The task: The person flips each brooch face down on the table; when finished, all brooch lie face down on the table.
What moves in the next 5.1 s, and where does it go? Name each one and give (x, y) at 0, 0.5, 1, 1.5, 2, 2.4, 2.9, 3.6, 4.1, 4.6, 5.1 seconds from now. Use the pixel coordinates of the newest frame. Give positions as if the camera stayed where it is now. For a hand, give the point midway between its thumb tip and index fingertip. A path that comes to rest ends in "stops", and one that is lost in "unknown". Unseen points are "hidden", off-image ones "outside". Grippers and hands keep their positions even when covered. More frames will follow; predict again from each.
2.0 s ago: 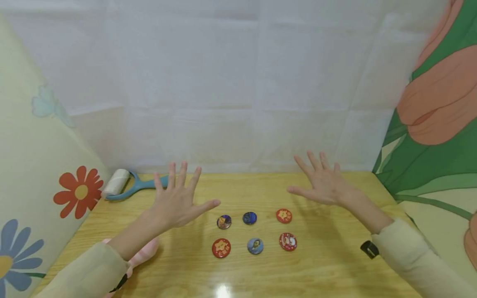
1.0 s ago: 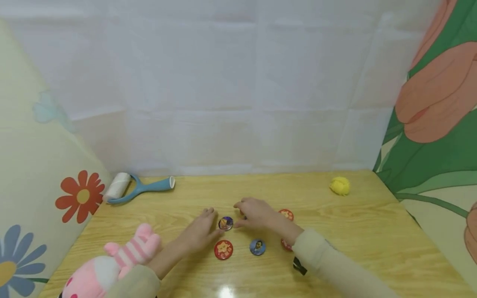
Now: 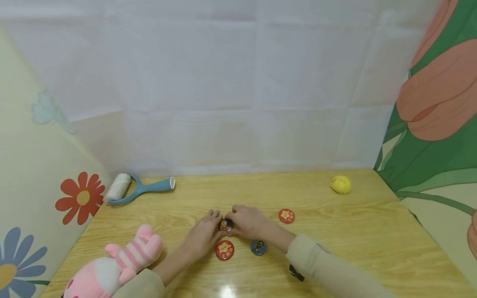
purple and orange cartoon brooch: (227, 225) (228, 224) (228, 222) (230, 197) (225, 196) (220, 196) (222, 199) (222, 206) (222, 212) (224, 214) (223, 224)
left hand: (210, 222) (210, 223) (211, 222) (212, 199) (208, 195) (206, 196) (205, 198) (207, 208) (208, 213) (209, 218) (209, 223)
right hand: (212, 225) (213, 224) (214, 220) (216, 198) (212, 195) (208, 197) (210, 201) (212, 204) (210, 210) (211, 215) (209, 225)

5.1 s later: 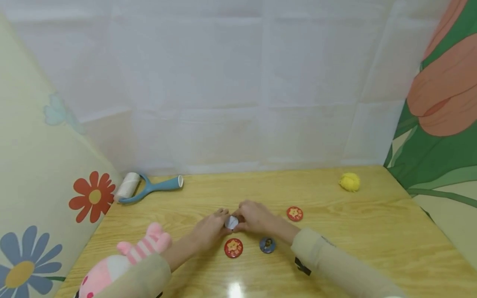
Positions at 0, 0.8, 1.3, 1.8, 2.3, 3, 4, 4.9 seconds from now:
dark blue brooch: (260, 219) (260, 219) (260, 219) (262, 218) (262, 219) (262, 219) (259, 195) (258, 193)
left hand: (217, 222) (227, 216) (244, 219) (244, 218) (245, 218) (246, 219) (242, 198) (240, 192)
right hand: (218, 223) (240, 213) (249, 220) (249, 216) (248, 218) (248, 218) (243, 194) (244, 194)

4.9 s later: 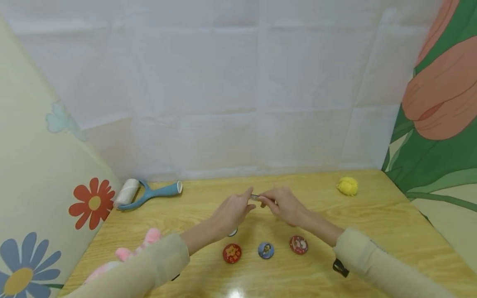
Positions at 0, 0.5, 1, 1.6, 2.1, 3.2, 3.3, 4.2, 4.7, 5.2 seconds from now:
dark blue brooch: (256, 197) (257, 202) (257, 206) (258, 212) (258, 216) (260, 223) stops
left hand: (239, 196) (240, 201) (242, 206) (242, 214) (243, 221) (243, 224) (243, 224) (275, 223) (274, 225) (273, 220)
right hand: (242, 198) (245, 202) (245, 206) (243, 211) (246, 215) (245, 221) (245, 219) (278, 220) (279, 222) (273, 219)

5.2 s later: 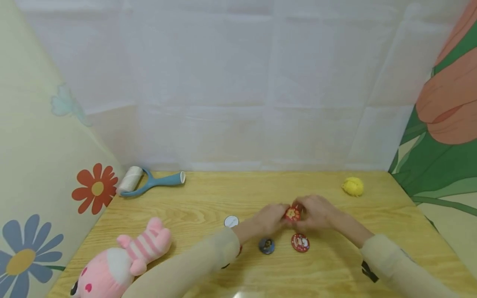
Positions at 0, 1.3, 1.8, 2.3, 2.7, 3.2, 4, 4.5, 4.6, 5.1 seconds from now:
red brooch with yellow star: (293, 214) (291, 178) (293, 183) (295, 186) (296, 195) (295, 202) (296, 215) stops
left hand: (275, 217) (274, 182) (273, 185) (276, 188) (276, 196) (275, 204) (275, 217) (264, 212) (256, 215) (221, 242)
right hand: (276, 215) (276, 180) (279, 181) (279, 179) (277, 191) (279, 201) (280, 213) (281, 213) (280, 213) (242, 229)

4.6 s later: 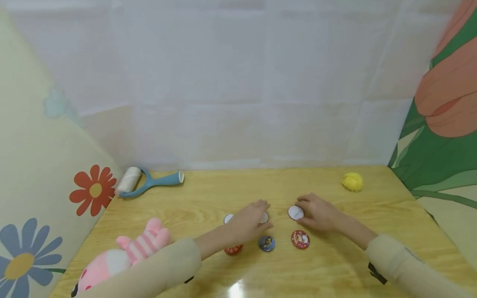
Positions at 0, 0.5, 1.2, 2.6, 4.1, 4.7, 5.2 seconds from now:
red brooch with yellow star: (233, 248) (233, 248) (233, 244) (229, 248) (226, 247) (228, 239) (224, 227)
left hand: (255, 213) (220, 241) (218, 240) (211, 244) (209, 244) (211, 236) (208, 225)
right hand: (279, 210) (242, 227) (219, 243) (216, 245) (214, 247) (215, 234) (212, 224)

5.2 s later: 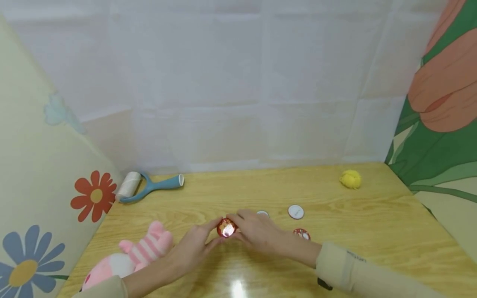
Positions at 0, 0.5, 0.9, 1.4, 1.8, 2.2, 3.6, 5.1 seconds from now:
red brooch with yellow star: (227, 228) (224, 228) (223, 224) (226, 229) (225, 237) (226, 241) hidden (226, 245)
left hand: (210, 226) (207, 226) (207, 224) (212, 228) (212, 235) (210, 245) (238, 251) (252, 244)
right hand: (214, 225) (211, 225) (213, 227) (216, 229) (210, 231) (211, 242) (242, 242) (255, 243)

